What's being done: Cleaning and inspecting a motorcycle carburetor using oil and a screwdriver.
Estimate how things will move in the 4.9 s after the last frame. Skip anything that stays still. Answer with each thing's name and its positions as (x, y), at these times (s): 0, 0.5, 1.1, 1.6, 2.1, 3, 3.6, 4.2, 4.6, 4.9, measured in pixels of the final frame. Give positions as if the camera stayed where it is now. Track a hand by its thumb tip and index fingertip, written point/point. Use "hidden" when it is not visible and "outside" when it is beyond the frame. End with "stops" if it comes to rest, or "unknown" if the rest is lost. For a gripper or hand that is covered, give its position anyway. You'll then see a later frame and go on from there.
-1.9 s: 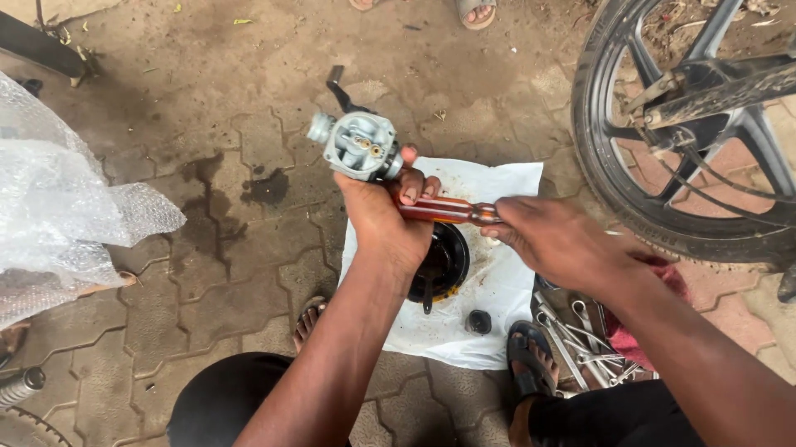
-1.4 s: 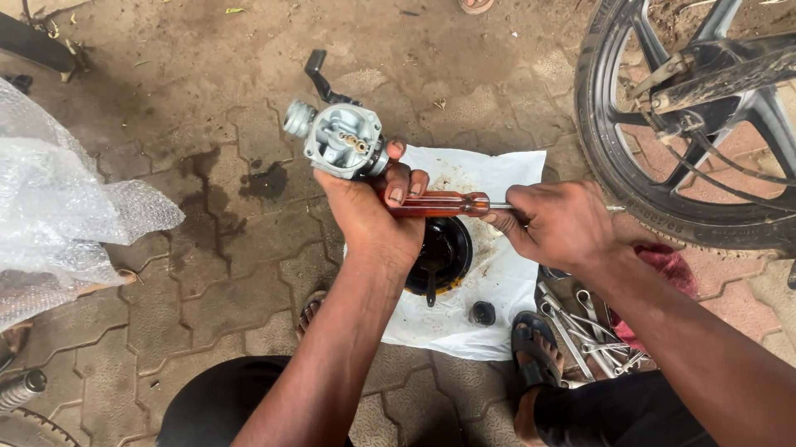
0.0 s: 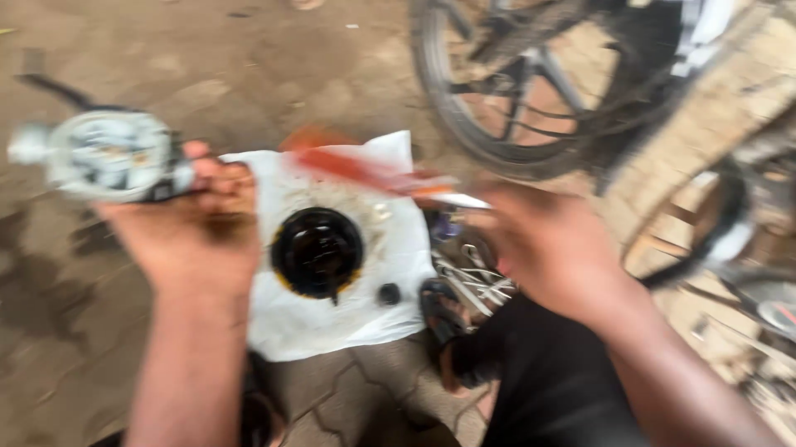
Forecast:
silver metal carburetor: (109, 155) (177, 169) (242, 166) (170, 150) (130, 184) (240, 171) (198, 153) (203, 144) stops
long screwdriver with red-orange handle: (404, 185) (794, 214) (402, 225) (329, 216) (307, 207) (388, 190) (327, 324) (378, 312) (358, 320) (370, 310)
left hand: (94, 166)/(181, 157) (140, 173)/(218, 160) (215, 174)/(277, 156) (155, 171)/(215, 159) (105, 198)/(157, 176) (195, 183)/(247, 168) (133, 142)/(177, 138) (145, 120)/(193, 124) stops
right hand: (502, 237)/(504, 212) (788, 240)/(751, 262) (449, 234)/(469, 235) (433, 232)/(465, 245) (482, 138)/(484, 145) (381, 205)/(385, 176) (361, 350)/(345, 336) (420, 328)/(394, 315) (409, 355)/(382, 317) (426, 338)/(402, 307)

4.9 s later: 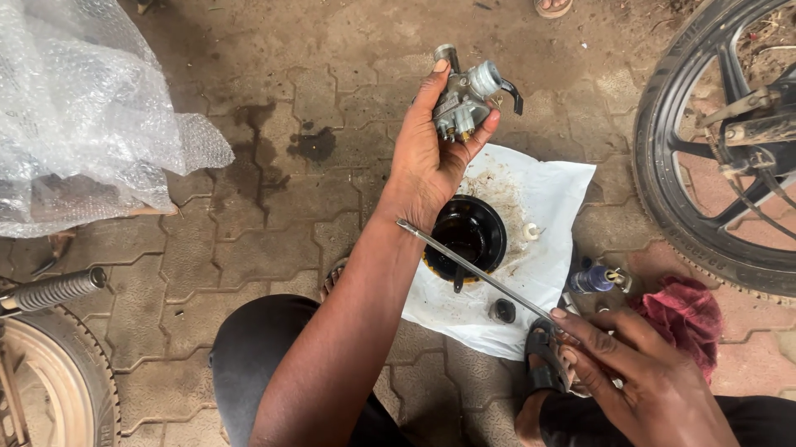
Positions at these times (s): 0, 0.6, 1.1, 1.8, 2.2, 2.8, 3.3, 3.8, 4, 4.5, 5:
silver metal carburetor: (464, 101) (445, 93) (464, 84) (474, 79) (473, 82) (470, 82) (462, 94) (456, 93) (457, 92) (482, 124) (492, 145)
long screwdriver with red-orange handle: (529, 307) (516, 281) (518, 286) (513, 289) (510, 288) (505, 291) (516, 280) (519, 280) (520, 284) (532, 300) (519, 313)
left hand: (442, 66)/(459, 78) (426, 58)/(454, 68) (440, 53)/(459, 65) (451, 54)/(446, 46) (449, 55)/(444, 50) (448, 55)/(437, 46) (448, 73)/(436, 68) (436, 71)/(428, 74) (438, 70)/(430, 70) (473, 108)/(452, 106) (491, 132)/(468, 131)
right hand: (575, 361)/(566, 319) (565, 349)/(548, 323) (553, 323)/(501, 318) (547, 324)/(494, 318) (546, 327)/(490, 322) (538, 327)/(483, 323) (528, 318)/(505, 308) (539, 321)/(522, 304) (537, 324)/(544, 292) (540, 290)/(516, 287) (505, 293)/(505, 298)

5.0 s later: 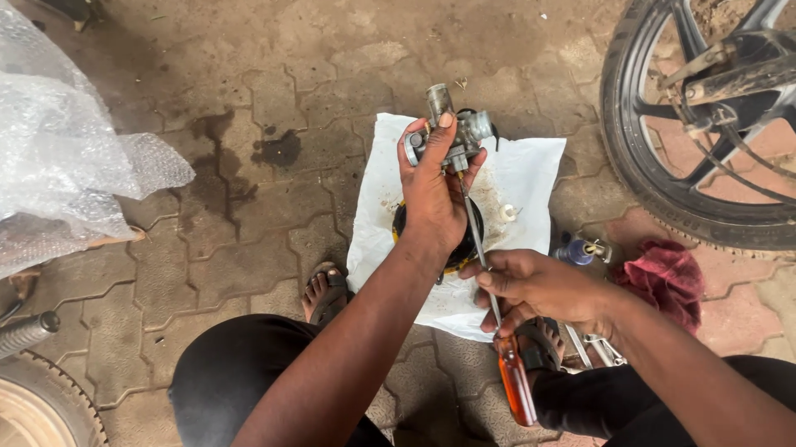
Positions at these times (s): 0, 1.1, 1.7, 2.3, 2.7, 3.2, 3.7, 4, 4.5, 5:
silver metal carburetor: (450, 135) (438, 136) (529, 167) (502, 162) (490, 147) (452, 105) (430, 98) (435, 98) (437, 103) (425, 114)
long screwdriver with red-orange handle: (495, 304) (513, 299) (503, 268) (525, 294) (548, 274) (511, 311) (486, 299) (484, 286) (483, 294) (484, 285)
left hand: (446, 122)/(425, 122) (409, 118)/(459, 125) (485, 142)/(519, 150) (486, 144)/(501, 154) (471, 134)/(484, 137) (427, 81)/(453, 95) (409, 75)/(435, 77) (414, 75)/(436, 80) (419, 83)/(443, 83) (404, 96)/(421, 98)
right hand: (478, 286)/(480, 289) (478, 277)/(488, 280) (519, 208)/(491, 218) (519, 249)/(503, 264) (550, 223)/(538, 225) (532, 314)/(500, 318) (515, 332)/(464, 338) (508, 332)/(474, 320) (508, 332)/(469, 320) (508, 310)/(492, 312)

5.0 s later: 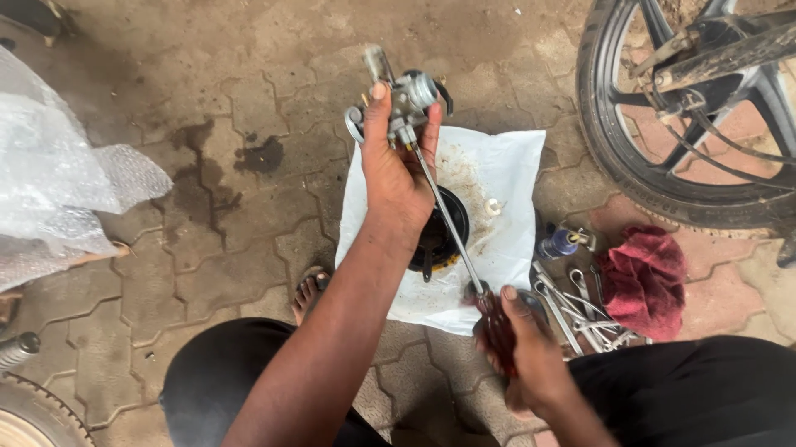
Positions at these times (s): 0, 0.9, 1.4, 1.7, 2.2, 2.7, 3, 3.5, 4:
silver metal carburetor: (400, 106) (395, 107) (392, 107) (397, 109) (396, 109) (410, 116) (421, 129) stops
long screwdriver with red-orange handle: (473, 273) (485, 275) (484, 274) (480, 275) (490, 272) (483, 277) (488, 291) (493, 290) (512, 271)
left hand: (377, 89)/(397, 90) (378, 86)/(400, 91) (371, 89)/(399, 92) (372, 91)/(396, 94) (374, 92)/(400, 95) (385, 97)/(412, 99) (396, 108)/(420, 114) (403, 111)/(431, 120) (394, 112)/(437, 120)
right hand: (496, 297)/(482, 299) (524, 300)/(488, 310) (508, 310)/(475, 318) (510, 312)/(497, 296) (507, 304)/(487, 299) (470, 295)/(484, 268) (466, 265)/(460, 270) (462, 257)/(464, 268) (468, 225)/(473, 257)

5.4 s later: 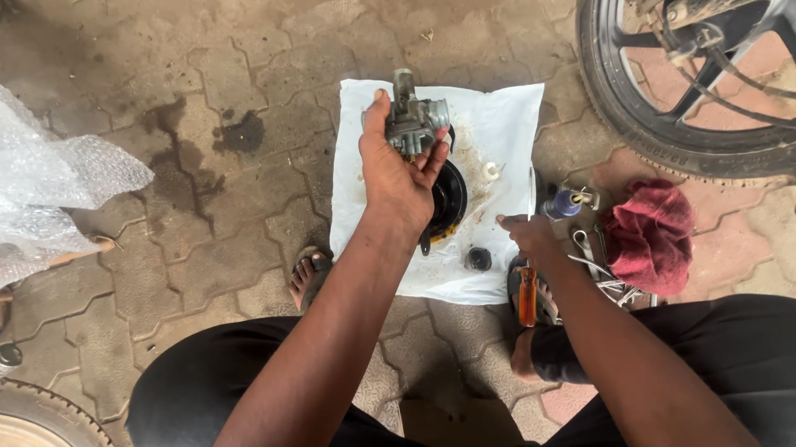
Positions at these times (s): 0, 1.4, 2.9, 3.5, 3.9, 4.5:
silver metal carburetor: (413, 122) (448, 119) (471, 130) (438, 180) (422, 180) (427, 199)
long screwdriver with red-orange handle: (529, 258) (494, 298) stops
blue oil bottle with orange label: (562, 204) (562, 204) (562, 204) (562, 204) (543, 163) (426, 20)
left hand: (375, 95)/(406, 105) (399, 81)/(445, 115) (437, 97)/(441, 146) (421, 148)/(392, 166) (402, 158)/(403, 180) (412, 176)/(405, 199)
right hand: (499, 223)/(506, 231) (513, 140)/(518, 87) (483, 171)/(506, 90) (545, 214)/(538, 192) (556, 216)/(563, 201) (466, 155)/(474, 118)

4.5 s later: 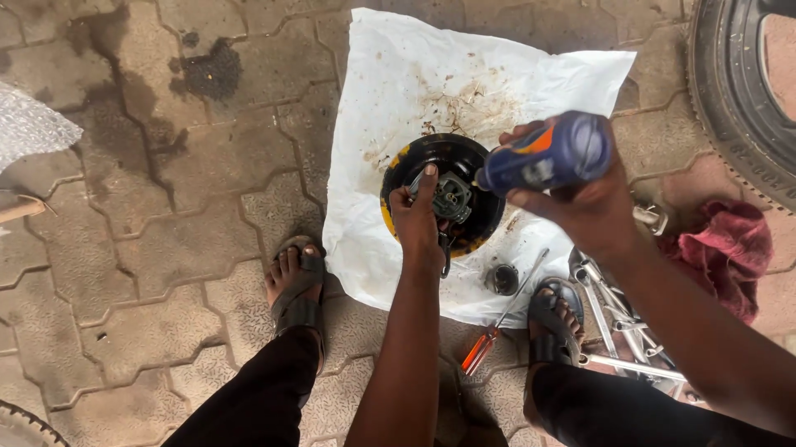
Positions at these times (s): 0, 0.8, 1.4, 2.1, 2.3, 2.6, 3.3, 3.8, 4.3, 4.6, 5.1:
silver metal carburetor: (448, 197) (453, 193) (468, 192) (457, 219) (462, 224) (462, 222) (461, 215) (467, 206) (471, 201) (469, 197) (471, 195)
blue oil bottle with orange label: (547, 155) (592, 164) (652, 135) (678, 138) (675, 141) (645, 161) (635, 144) (609, 163) (620, 160) (590, 160) (581, 160)
left hand: (430, 168)/(418, 189) (436, 171)/(421, 186) (483, 200)/(451, 181) (428, 211)/(441, 192) (432, 221)/(449, 197) (428, 219)/(452, 193) (440, 191)/(453, 188) (432, 180)/(458, 190) (447, 177)/(443, 189) (456, 175)/(445, 187) (462, 177)/(448, 189)
right hand: (520, 190)/(545, 128) (521, 215)/(564, 149) (635, 144)/(605, 137) (655, 162)/(626, 137) (615, 185)/(625, 135) (567, 220)/(598, 153) (542, 214)/(586, 150) (530, 219)/(581, 157) (536, 221)/(587, 152) (522, 218)/(566, 153) (526, 215)/(569, 150)

